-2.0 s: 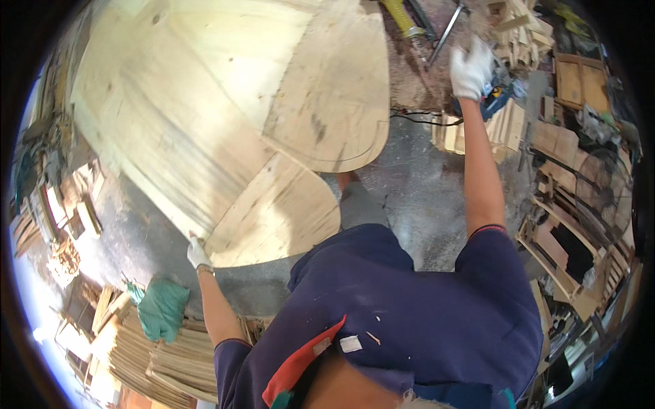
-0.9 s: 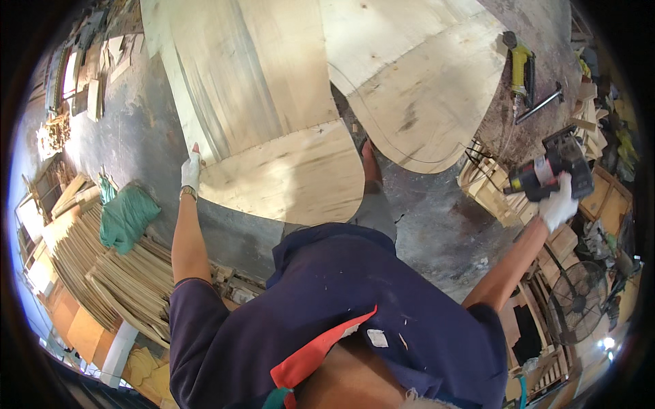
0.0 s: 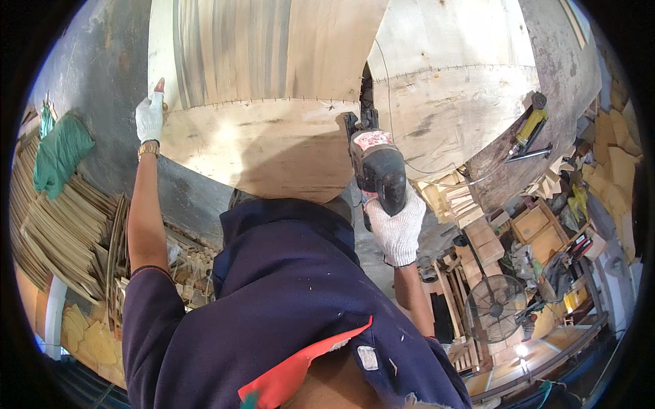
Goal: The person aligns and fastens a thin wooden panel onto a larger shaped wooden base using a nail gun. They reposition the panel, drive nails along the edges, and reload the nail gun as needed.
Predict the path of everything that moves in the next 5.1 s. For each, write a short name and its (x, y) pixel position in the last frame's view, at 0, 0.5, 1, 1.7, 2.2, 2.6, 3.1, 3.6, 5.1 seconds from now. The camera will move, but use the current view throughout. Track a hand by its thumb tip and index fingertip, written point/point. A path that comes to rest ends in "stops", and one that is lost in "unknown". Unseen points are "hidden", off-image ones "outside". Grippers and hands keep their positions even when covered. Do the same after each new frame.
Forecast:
shaped plywood panel: (261, 66) (264, 71) (264, 75) (264, 77) (263, 79) (264, 80) (263, 81) (261, 79) (261, 69)
blue and black jigsaw: (377, 169) (376, 165) (377, 162) (376, 158) (375, 156) (375, 155) (373, 153) (373, 151) (370, 164)
right hand: (374, 196)/(379, 186) (371, 195)/(378, 181) (368, 194)/(377, 181) (367, 192)/(376, 179) (368, 191)/(377, 180) (367, 189)/(376, 177) (364, 188)/(375, 177) (362, 186)/(375, 173) (364, 200)/(376, 185)

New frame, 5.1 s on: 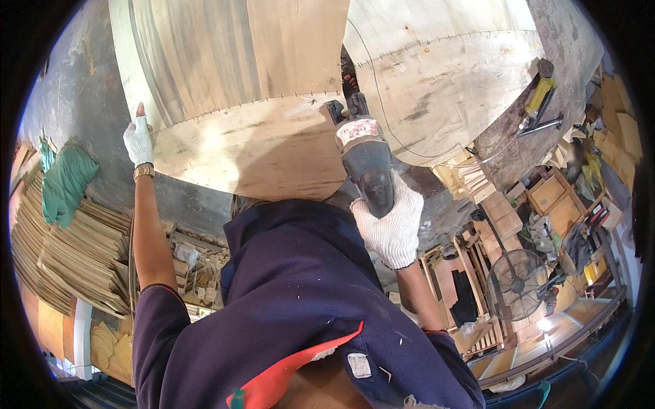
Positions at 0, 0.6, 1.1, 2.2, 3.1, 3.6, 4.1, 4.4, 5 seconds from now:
shaped plywood panel: (244, 70) (244, 71) (244, 72) (245, 73) (244, 74) (244, 72) (213, 14) (210, 24) (234, 20)
blue and black jigsaw: (364, 156) (355, 151) (353, 149) (351, 148) (351, 136) (347, 132) (496, 239) (502, 215) (506, 159)
left hand: (140, 104)/(147, 128) (142, 105)/(147, 127) (142, 105)/(147, 127) (141, 105)/(147, 126) (141, 105)/(148, 126) (141, 105)/(148, 125) (135, 102)/(142, 125) (137, 102)/(144, 111) (133, 138)/(131, 142)
right hand: (361, 197)/(372, 179) (357, 194)/(369, 179) (352, 189)/(365, 171) (352, 194)/(366, 177) (351, 188)/(364, 169) (350, 180)/(364, 160) (433, 229)/(440, 210) (508, 226)/(510, 214) (515, 171)/(511, 162)

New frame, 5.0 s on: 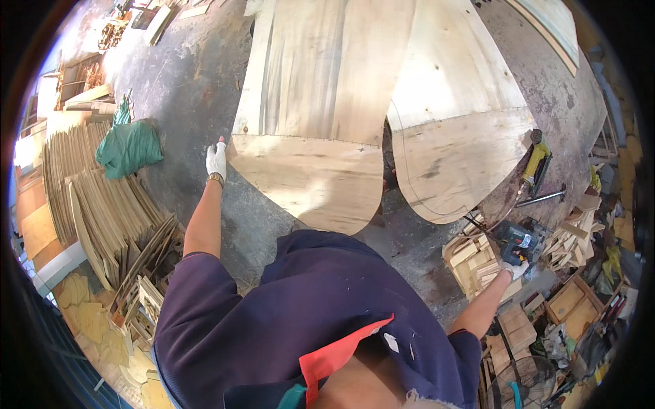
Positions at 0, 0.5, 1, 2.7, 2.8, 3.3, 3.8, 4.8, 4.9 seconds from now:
shaped plywood panel: (322, 92) (333, 74) (305, 71) (457, 38) (455, 39) (396, 12) (397, 33) (387, 40) (387, 39)
yellow pneumatic nail gun: (536, 160) (536, 160) (536, 160) (536, 160) (536, 160) (536, 160) (539, 160) (483, 224) (482, 226)
left hand: (222, 138)/(215, 142) (250, 117)/(250, 130) (170, 113)/(190, 111) (415, 16)/(441, 33) (394, 7)/(423, 24) (298, 9)/(322, 12) (298, 13)/(294, 17) (447, 116)/(457, 99) (448, 119)/(456, 101)
right hand: (527, 259)/(524, 251) (406, 208)/(414, 205) (383, 198)/(396, 197) (354, 358)/(379, 368) (376, 362)/(404, 375) (539, 210)/(556, 219) (523, 138)/(540, 150) (483, 210)/(484, 213) (473, 216)/(473, 218)

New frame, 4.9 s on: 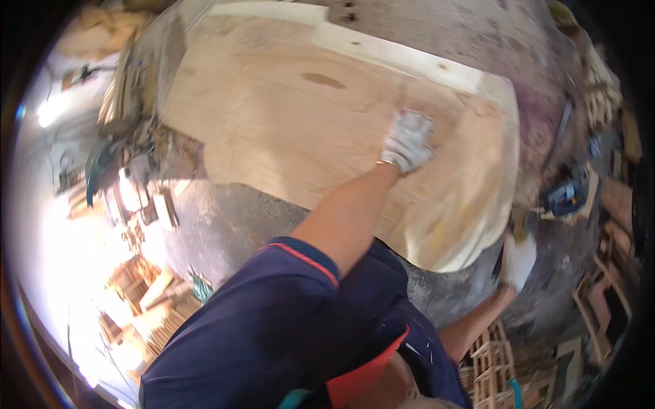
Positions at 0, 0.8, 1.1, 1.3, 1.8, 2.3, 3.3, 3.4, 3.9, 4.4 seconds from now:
yellow pneumatic nail gun: (522, 223) (485, 117) (486, 114) (487, 116) (485, 125) (477, 139) (455, 174) (453, 176) (439, 194) (430, 212)
left hand: (435, 149)/(428, 124) (440, 158)/(437, 115) (442, 157)/(438, 116) (442, 158)/(439, 117) (440, 161)/(439, 119) (441, 158)/(440, 118) (431, 146)/(438, 117) (430, 145)/(438, 117) (432, 144)/(439, 115) (443, 147)/(439, 110)
right hand: (508, 231)/(510, 225) (475, 116)/(476, 121) (474, 115)/(477, 121) (475, 117)/(480, 121) (471, 129)/(480, 130) (461, 145)/(470, 145) (437, 177)/(449, 175) (436, 180)/(447, 178) (422, 198)/(432, 197) (412, 216)/(418, 212)

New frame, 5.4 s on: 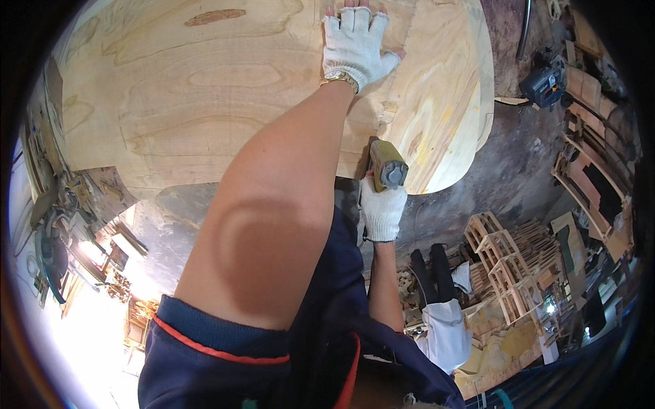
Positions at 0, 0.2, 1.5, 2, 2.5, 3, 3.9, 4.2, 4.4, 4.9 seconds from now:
yellow pneumatic nail gun: (387, 167) (385, 172) (431, 173) (321, 173) (233, 189) (137, 154) (156, 155) (168, 153) (164, 153) (155, 143)
left hand: (396, 50)/(379, 6) (398, 53)/(379, 10) (383, 160)/(383, 150) (336, 169)/(305, 133) (263, 176)/(247, 146) (123, 204)/(126, 200) (55, 140)/(58, 138) (58, 133)/(62, 132) (55, 139)/(58, 137) (67, 211)/(65, 206)
right hand: (368, 175)/(378, 166) (364, 181)/(380, 169) (404, 182)/(409, 170) (308, 192)/(310, 161) (225, 202)/(224, 179) (141, 169)/(143, 153) (154, 163)/(157, 150) (165, 162)/(171, 150) (161, 163)/(166, 148) (152, 153)/(155, 137)

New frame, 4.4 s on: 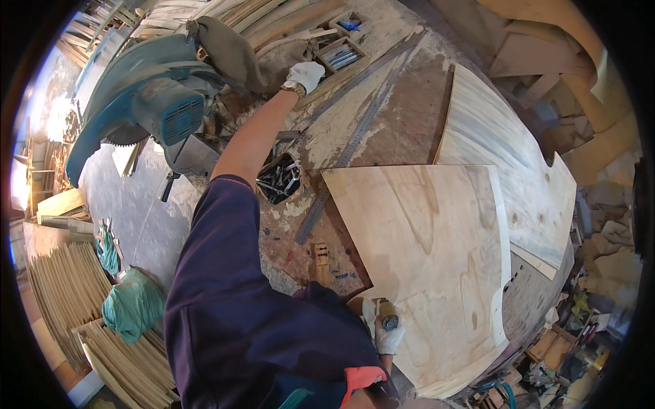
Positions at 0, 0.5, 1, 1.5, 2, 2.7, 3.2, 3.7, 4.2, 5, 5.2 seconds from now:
yellow pneumatic nail gun: (387, 316) (389, 304) (392, 303) (400, 361) (419, 404) (384, 387) (376, 384) (401, 386) (404, 359) outside outside
strip of nails: hidden (269, 145) (272, 255) (315, 300) hidden hidden hidden hidden (383, 311) (400, 288) (402, 365)
left hand: (318, 73)/(316, 74) (257, 167)/(257, 152) (274, 270)/(268, 264) (313, 327)/(308, 323) (393, 406)/(401, 404) (385, 390)/(395, 374) (366, 394)/(367, 391) (368, 391)/(384, 384) (370, 362)/(387, 347) (398, 274)/(393, 267) (399, 343)/(401, 336)
right hand: (379, 317)/(387, 312) (379, 303)/(390, 298) (380, 307)/(392, 299) (388, 367)/(393, 353) outside/(425, 392) (399, 388)/(390, 385) (399, 386)/(385, 384) (413, 392)/(408, 379) (405, 352)/(403, 346) outside/(392, 404) outside

